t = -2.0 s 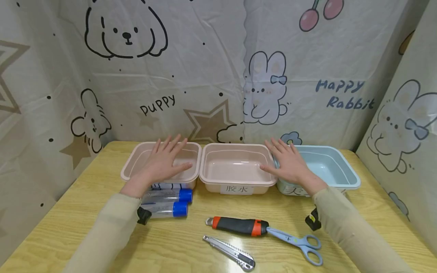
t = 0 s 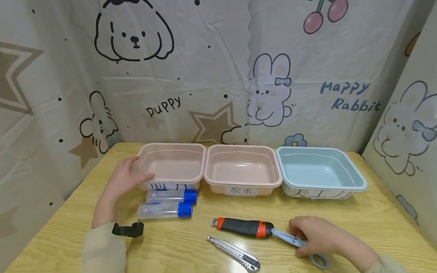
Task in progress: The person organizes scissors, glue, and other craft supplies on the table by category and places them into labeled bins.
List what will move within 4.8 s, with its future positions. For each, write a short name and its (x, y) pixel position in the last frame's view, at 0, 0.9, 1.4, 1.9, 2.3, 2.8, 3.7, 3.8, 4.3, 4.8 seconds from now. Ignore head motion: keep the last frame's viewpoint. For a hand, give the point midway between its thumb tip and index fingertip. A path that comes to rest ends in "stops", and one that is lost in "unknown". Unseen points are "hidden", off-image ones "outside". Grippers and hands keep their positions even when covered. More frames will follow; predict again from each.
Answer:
light blue scissors: (301, 244) (268, 206) (240, 184) (214, 174) (201, 170) (188, 168) (174, 168) (174, 170) (174, 173) (175, 176)
right hand: (290, 242) (261, 206) (232, 184) (209, 174) (197, 170) (185, 169) (172, 167) (173, 169) (175, 170) (177, 166)

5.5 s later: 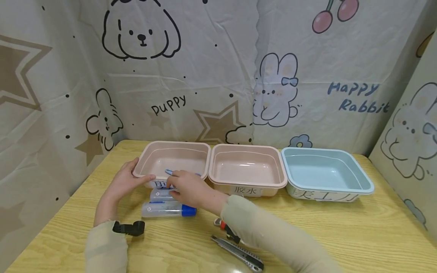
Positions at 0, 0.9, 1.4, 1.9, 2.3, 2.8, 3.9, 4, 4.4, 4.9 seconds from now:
clear glue bottle with blue cap: (169, 209) (169, 210) (172, 213) (190, 199) (206, 176) (231, 162) (245, 164) stops
right hand: (170, 189) (174, 208) (180, 211) (199, 198) (212, 175) (233, 162) (247, 163) (248, 163) (247, 163) (231, 158)

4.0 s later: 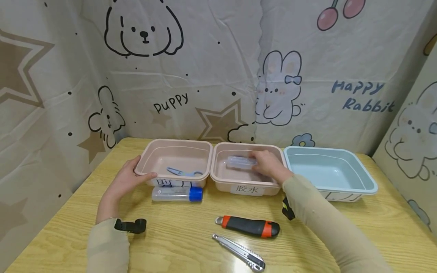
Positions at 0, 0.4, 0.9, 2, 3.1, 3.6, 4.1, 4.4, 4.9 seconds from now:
clear glue bottle with blue cap: (178, 194) (178, 194) (178, 194) (177, 195) (175, 202) (179, 204) (198, 187) (218, 172) (239, 163)
right hand: (250, 162) (249, 162) (233, 156) (186, 196) (182, 197) (188, 198) (210, 183) (225, 171) (244, 163)

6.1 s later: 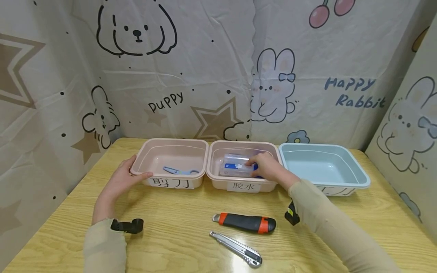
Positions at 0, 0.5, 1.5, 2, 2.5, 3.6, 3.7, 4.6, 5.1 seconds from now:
black and orange utility knife: (244, 222) (244, 222) (244, 222) (244, 222) (244, 222) (254, 221) (256, 220) (300, 188) (316, 172)
left hand: (145, 162) (146, 162) (163, 163) (203, 175) (232, 191) (244, 221) (247, 219) (288, 188) (307, 173)
right hand: (246, 169) (247, 168) (300, 162) (331, 165) (346, 170) (351, 175) stops

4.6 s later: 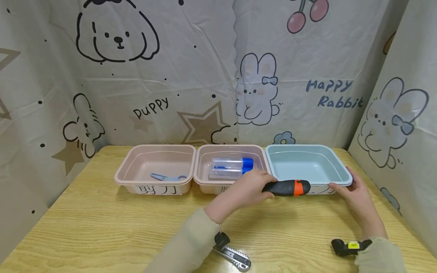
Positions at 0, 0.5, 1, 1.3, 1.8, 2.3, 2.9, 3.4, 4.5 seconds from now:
black and orange utility knife: (279, 188) (296, 172) (302, 171) (301, 175) (303, 173) (295, 176) stops
left hand: (274, 188) (291, 173) (299, 172) (299, 172) (300, 170) (298, 168) (290, 181) (274, 195) (227, 247)

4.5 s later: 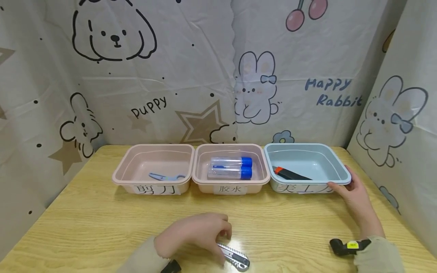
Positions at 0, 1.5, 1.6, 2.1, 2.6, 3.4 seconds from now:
silver utility knife: (227, 253) (254, 216) (260, 212) (279, 189) (295, 173) (294, 166)
left hand: (226, 247) (245, 211) (250, 206) (268, 185) (283, 171) (282, 166)

